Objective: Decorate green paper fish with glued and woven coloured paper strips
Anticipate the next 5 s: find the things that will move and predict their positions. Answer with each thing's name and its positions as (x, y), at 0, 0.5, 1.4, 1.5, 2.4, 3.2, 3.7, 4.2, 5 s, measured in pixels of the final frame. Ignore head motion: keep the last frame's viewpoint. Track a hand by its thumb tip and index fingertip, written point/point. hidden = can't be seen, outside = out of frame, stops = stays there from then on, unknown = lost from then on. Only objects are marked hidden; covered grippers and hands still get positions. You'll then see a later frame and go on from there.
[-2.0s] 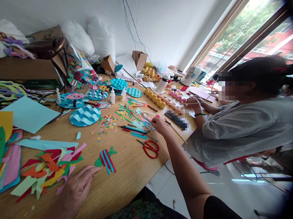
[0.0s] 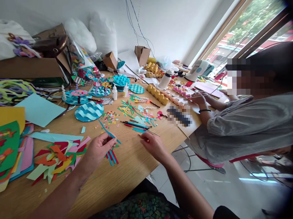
red-handled scissors: (149, 142) (148, 142) (138, 129) (139, 129) (141, 148) (145, 144) (140, 143) (135, 137) (130, 138)
narrow blue paper strip: (109, 133) (106, 131) (129, 138) (128, 139) (126, 138) (113, 133) (114, 137) (115, 136) (116, 136)
left hand: (117, 140)/(115, 141) (114, 136)/(112, 139) (128, 147)/(130, 147) (129, 147)/(130, 147) (125, 144)/(121, 147) (116, 133)/(115, 132) (119, 136)/(116, 136) (117, 138)/(121, 139) (121, 140)/(119, 144)
right hand: (141, 142)/(141, 141) (151, 146)/(151, 145) (128, 135)/(135, 130) (129, 134)/(136, 130) (134, 148)/(138, 151) (139, 143)/(143, 145) (132, 148)/(136, 143) (127, 140)/(130, 139) (119, 143)/(126, 137)

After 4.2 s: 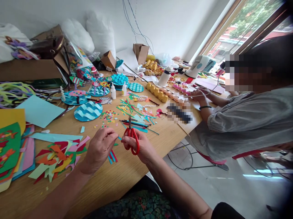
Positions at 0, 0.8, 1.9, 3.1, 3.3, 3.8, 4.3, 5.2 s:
red-handled scissors: (131, 135) (127, 136) (128, 148) stops
narrow blue paper strip: (114, 135) (115, 134) (112, 127) (112, 128) (112, 128) (113, 129) stops
left hand: (115, 137)/(118, 138) (119, 139)/(117, 143) (118, 131)/(118, 133) (119, 132)/(119, 132) (118, 132)/(119, 133) (120, 133)/(120, 134) (120, 133)/(120, 134) (119, 135)/(119, 134)
right hand: (124, 138)/(127, 138) (117, 142)/(124, 136) (122, 146)/(128, 149) (124, 146)/(131, 148) stops

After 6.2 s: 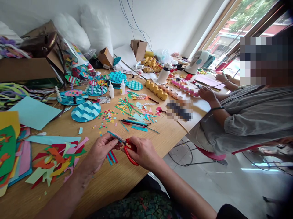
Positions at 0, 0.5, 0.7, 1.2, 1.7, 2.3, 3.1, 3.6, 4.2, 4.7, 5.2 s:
red-handled scissors: (128, 148) (130, 147) (138, 142) (145, 143) (147, 140) stops
narrow blue paper strip: (114, 136) (115, 136) (114, 136) (114, 138) (113, 139) (112, 141) (111, 146) stops
left hand: (121, 140)/(122, 139) (122, 139)/(121, 140) (121, 139)/(120, 140) (120, 141)/(118, 143) (121, 144)/(118, 147) (112, 136)/(112, 143) (111, 140)/(110, 143) (110, 141)/(109, 144) stops
right hand: (124, 149)/(130, 149) (126, 146)/(132, 147) (137, 140)/(141, 142) (142, 140)/(142, 142) (121, 147)/(118, 147) (117, 148)/(115, 150) (114, 151)/(112, 153) stops

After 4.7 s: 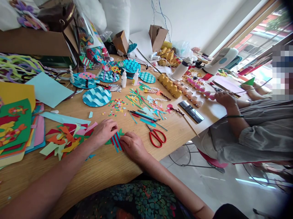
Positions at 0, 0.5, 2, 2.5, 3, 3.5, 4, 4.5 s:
left hand: (117, 129)/(116, 132) (117, 129)/(116, 131) (116, 128)/(117, 131) (113, 142)/(120, 142) (113, 147)/(121, 142) (113, 147)/(121, 142) stops
right hand: (120, 141)/(119, 142) (121, 140)/(120, 142) (124, 144)/(124, 148) (126, 133)/(124, 137) (120, 132)/(120, 138) (118, 132)/(119, 137) (119, 128)/(120, 133) (118, 133)/(119, 137)

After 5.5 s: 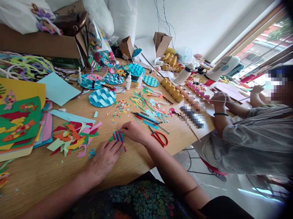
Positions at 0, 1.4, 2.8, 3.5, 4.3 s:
left hand: (115, 151)/(124, 146) (117, 153)/(125, 149) (102, 143)/(107, 139) (101, 141)/(106, 137) (101, 141)/(106, 139)
right hand: (121, 130)/(121, 134) (122, 127)/(121, 131) (127, 130)/(123, 131) (126, 129)/(121, 130) (127, 130)/(122, 127)

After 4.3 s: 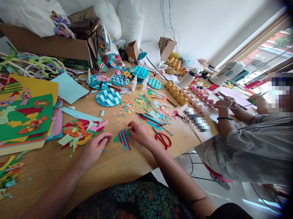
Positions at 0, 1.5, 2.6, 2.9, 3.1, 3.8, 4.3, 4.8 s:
short blue paper strip: (154, 126) (154, 126) (154, 126) (154, 126) (154, 126) (129, 132) (120, 132) (106, 134)
left hand: (108, 139)/(112, 137) (106, 139)/(108, 136) (107, 140)/(108, 137) (107, 140)/(108, 137) (107, 140)/(109, 137) (134, 136)/(133, 138) (126, 134)/(124, 140) (111, 134)/(108, 137)
right hand: (132, 130)/(127, 127) (173, 133)/(170, 132) (173, 127)/(170, 127) (171, 124)/(169, 125) (171, 124)/(169, 125) (136, 140)/(138, 139) (130, 140)/(130, 141) (158, 139)/(156, 140)

